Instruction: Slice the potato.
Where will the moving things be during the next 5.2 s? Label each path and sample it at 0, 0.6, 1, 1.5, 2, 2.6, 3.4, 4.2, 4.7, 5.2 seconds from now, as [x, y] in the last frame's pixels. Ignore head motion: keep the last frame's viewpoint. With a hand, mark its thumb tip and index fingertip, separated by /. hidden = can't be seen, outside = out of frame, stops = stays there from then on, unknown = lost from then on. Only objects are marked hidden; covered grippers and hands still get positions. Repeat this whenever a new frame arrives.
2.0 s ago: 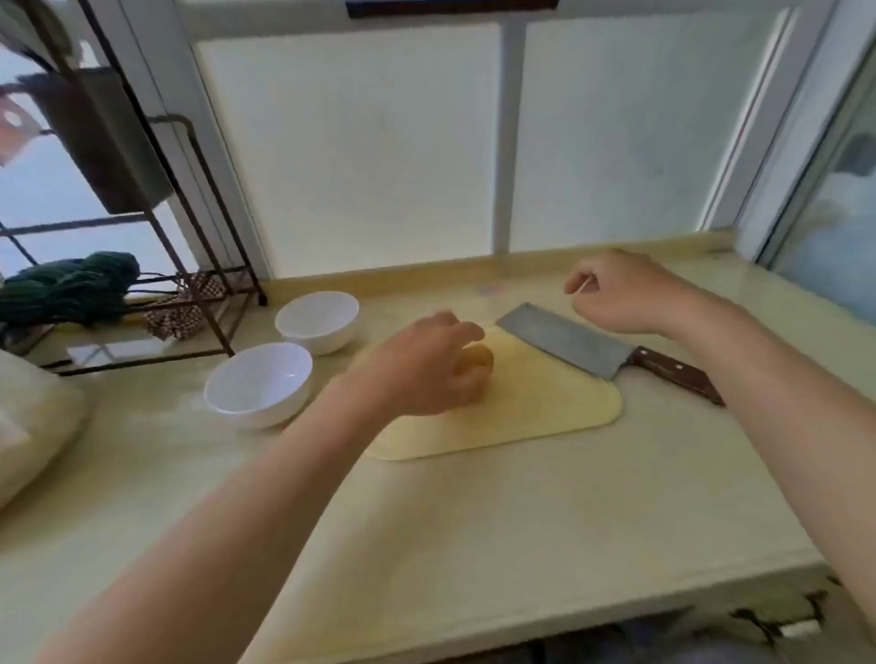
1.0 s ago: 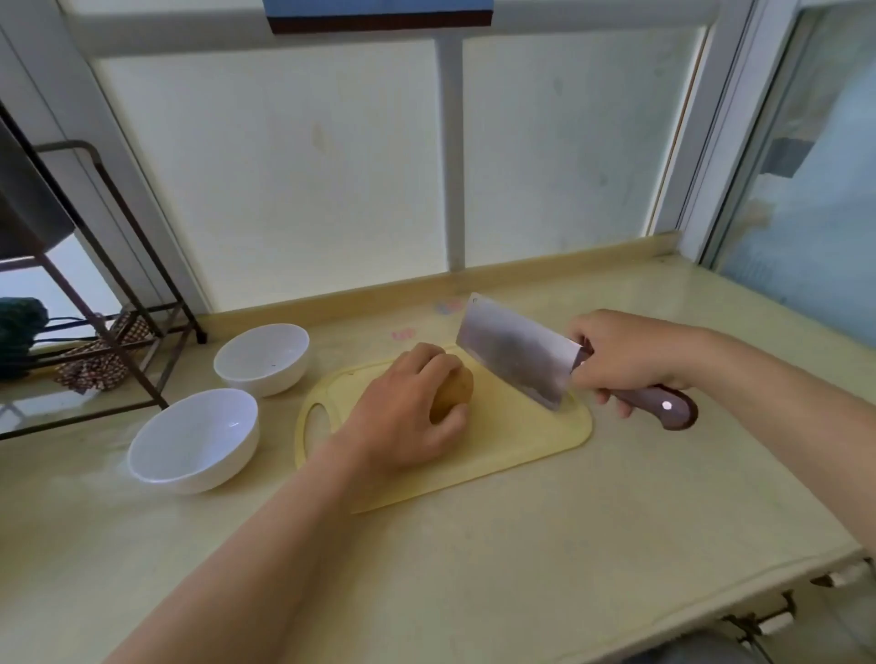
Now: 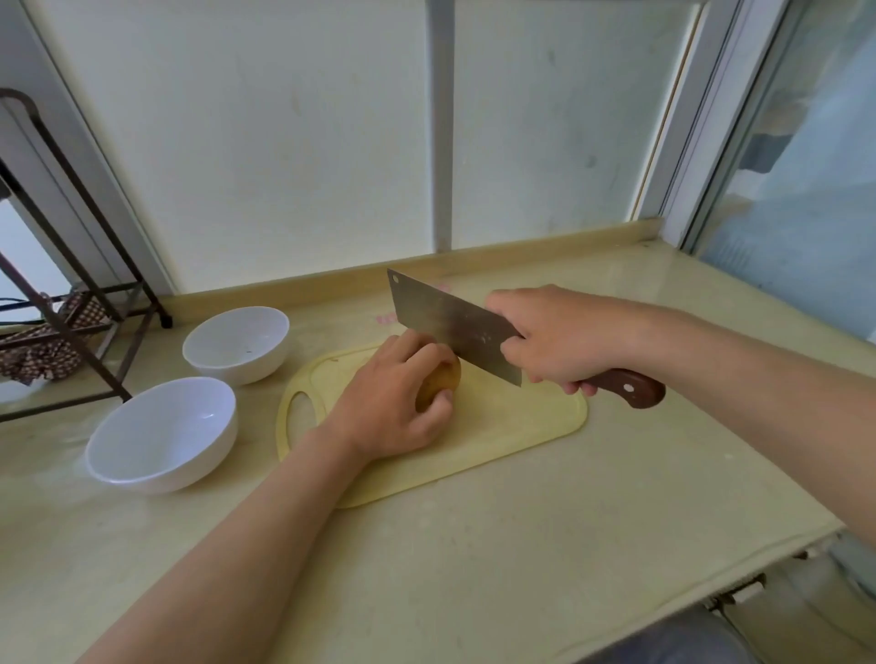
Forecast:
cleaver with brown wooden handle: [490, 340] [492, 344] [487, 343] [477, 354] [495, 345] [500, 343] [475, 364] [489, 343] [486, 371] [475, 346]
right hand: [515, 335]/[500, 335] [515, 337]/[473, 327] [511, 341]/[433, 281] [493, 358]/[432, 298] [515, 343]/[447, 277] [520, 338]/[448, 273] [493, 365]/[434, 301] [511, 339]/[441, 272] [500, 362]/[431, 303] [499, 348]/[441, 276]

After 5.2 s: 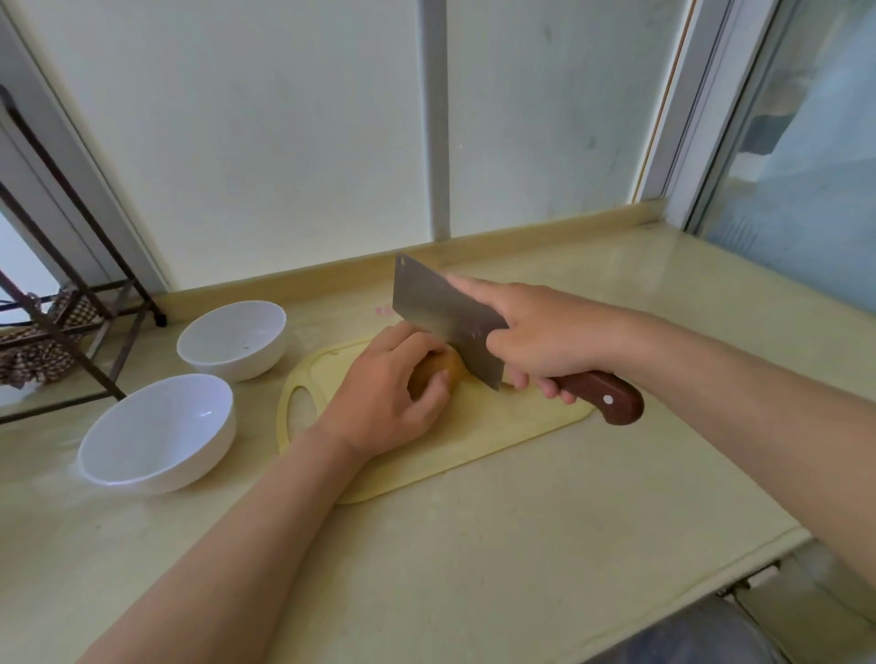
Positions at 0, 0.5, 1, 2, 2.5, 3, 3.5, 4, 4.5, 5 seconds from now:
cleaver with brown wooden handle: [479, 333] [487, 327] [501, 336] [481, 344] [486, 328] [489, 335] [489, 336] [461, 359] [477, 332] [480, 327]
right hand: [504, 334]/[441, 262] [511, 320]/[440, 250] [522, 327]/[444, 258] [504, 343]/[435, 272] [509, 324]/[436, 249] [508, 328]/[427, 256] [511, 328]/[428, 259] [482, 359]/[415, 295] [497, 326]/[431, 255] [503, 319]/[429, 248]

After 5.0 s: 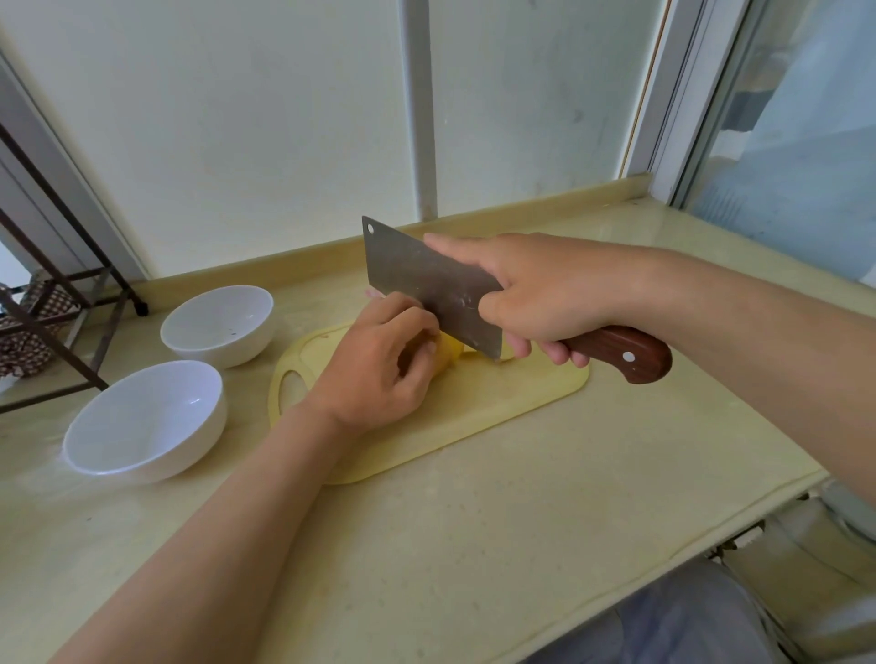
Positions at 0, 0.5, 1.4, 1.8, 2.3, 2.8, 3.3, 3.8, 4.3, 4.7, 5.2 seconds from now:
cleaver with brown wooden handle: [474, 301] [484, 309] [450, 341] [455, 340] [454, 328] [457, 302] [471, 308] [469, 317] [439, 339] [451, 333] [456, 311]
yellow potato: [424, 355] [426, 356] [413, 358] [416, 360] [416, 358] [419, 361] [421, 360] [422, 365] stops
left hand: [425, 343]/[432, 335] [429, 343]/[434, 335] [423, 347]/[433, 336] [409, 364]/[431, 338] [404, 364]/[425, 343] [409, 365]/[428, 344] [411, 360]/[430, 340] [413, 361]/[430, 342] stops
right hand: [497, 292]/[418, 222] [504, 299]/[413, 237] [469, 346]/[403, 278] [472, 343]/[414, 272] [476, 331]/[405, 257] [479, 298]/[401, 219] [493, 301]/[412, 225] [488, 308]/[402, 239] [455, 342]/[386, 280] [471, 333]/[407, 261] [477, 303]/[402, 230]

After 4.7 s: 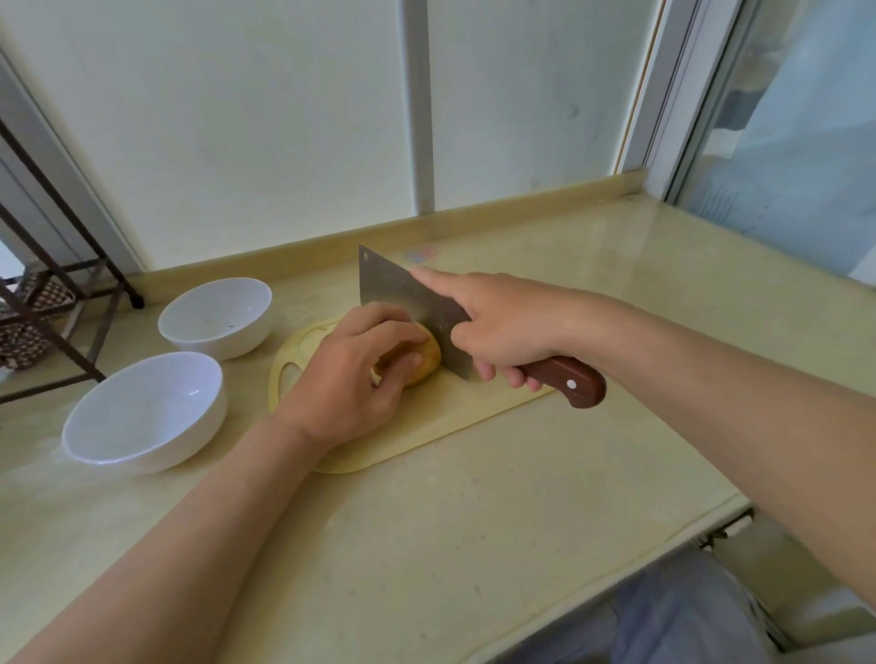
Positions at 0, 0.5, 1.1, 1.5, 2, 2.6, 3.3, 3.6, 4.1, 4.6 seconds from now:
cleaver with brown wooden handle: [450, 324] [456, 302] [456, 300] [472, 313] [422, 327] [453, 299] [455, 297] [457, 301] [442, 334] [448, 332]
right hand: [470, 325]/[407, 253] [477, 294]/[403, 221] [476, 293]/[394, 218] [493, 304]/[405, 232] [436, 334]/[378, 266] [476, 293]/[403, 221] [476, 288]/[396, 215] [477, 292]/[395, 222] [459, 332]/[376, 271] [470, 324]/[393, 265]

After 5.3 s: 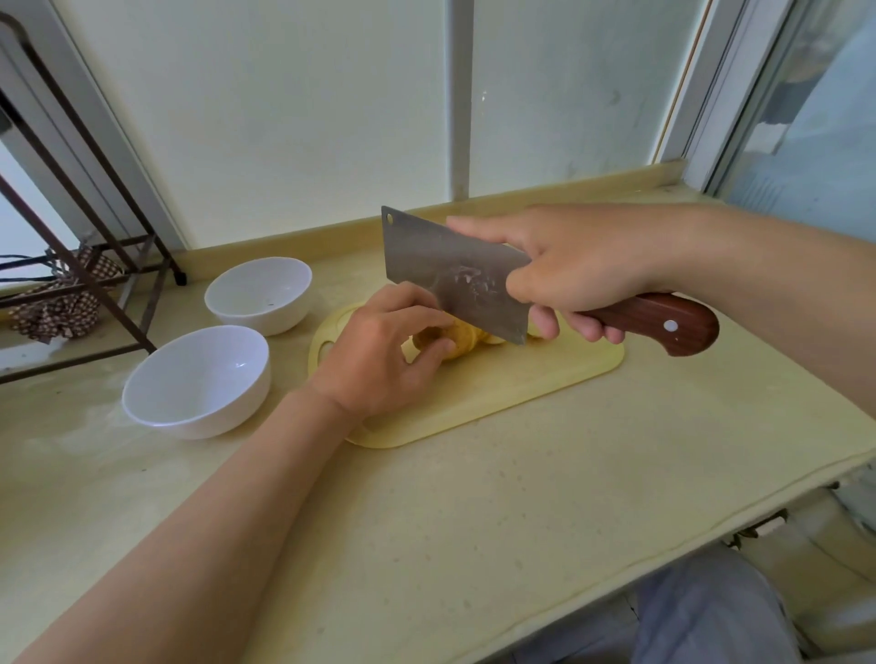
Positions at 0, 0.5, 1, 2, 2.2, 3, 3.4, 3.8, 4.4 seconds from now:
cleaver with brown wooden handle: [501, 283] [492, 293] [466, 325] [480, 304] [476, 286] [477, 301] [450, 312] [442, 326] [467, 315]
yellow potato: [448, 337] [445, 337] [439, 345] [434, 339] [436, 341] [434, 344] [425, 350] [424, 345] [420, 343]
left hand: [446, 340]/[449, 325] [442, 340]/[444, 326] [443, 336]/[445, 327] [423, 345]/[429, 336] [420, 346]/[429, 336] [420, 346]/[428, 341] [414, 344]/[418, 338] [420, 344]/[425, 340] [409, 345]/[413, 344]
right hand: [527, 275]/[440, 205] [517, 284]/[427, 213] [482, 328]/[415, 261] [507, 297]/[425, 228] [501, 280]/[420, 205] [502, 294]/[418, 220] [475, 309]/[392, 241] [465, 330]/[390, 264] [491, 307]/[412, 237]

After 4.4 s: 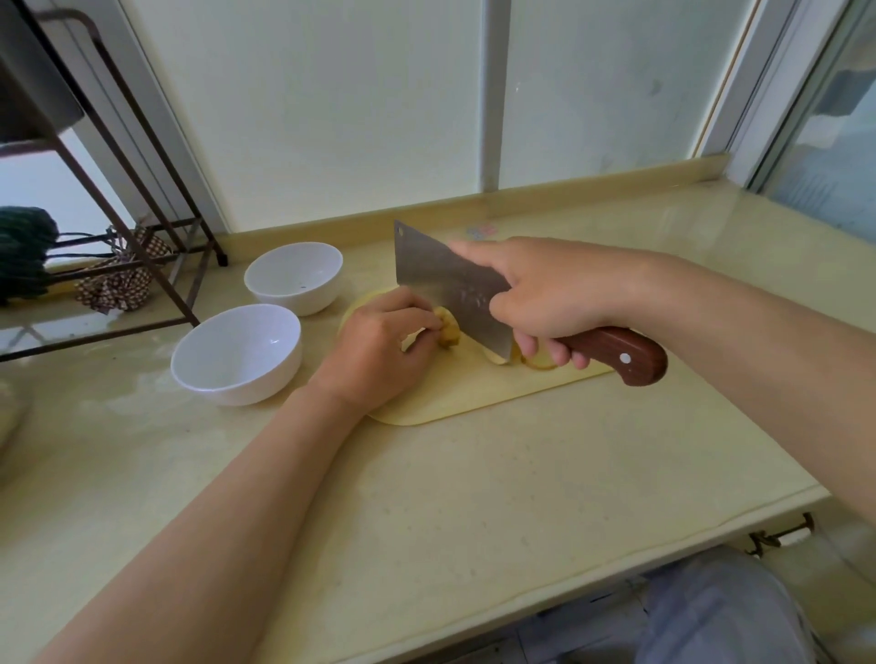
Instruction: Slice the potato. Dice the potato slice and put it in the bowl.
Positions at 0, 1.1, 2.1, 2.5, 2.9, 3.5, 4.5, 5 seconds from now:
cleaver with brown wooden handle: [489, 303] [462, 294] [473, 295] [452, 297] [438, 307] [462, 288] [554, 226] [562, 241]
yellow potato: [442, 329] [436, 333] [440, 333] [433, 332] [430, 331] [434, 332] [483, 316] [483, 316]
left hand: [432, 331]/[435, 330] [420, 331]/[425, 337] [422, 329]/[430, 331] [415, 330]/[424, 329] [414, 331]/[423, 329] [420, 337]/[427, 332] [452, 344]/[440, 290] [448, 335]/[453, 279]
right hand: [512, 296]/[439, 225] [487, 290]/[414, 220] [494, 289]/[432, 217] [468, 290]/[411, 228] [460, 307]/[404, 242] [490, 287]/[439, 216] [577, 239]/[566, 169] [580, 259]/[563, 182]

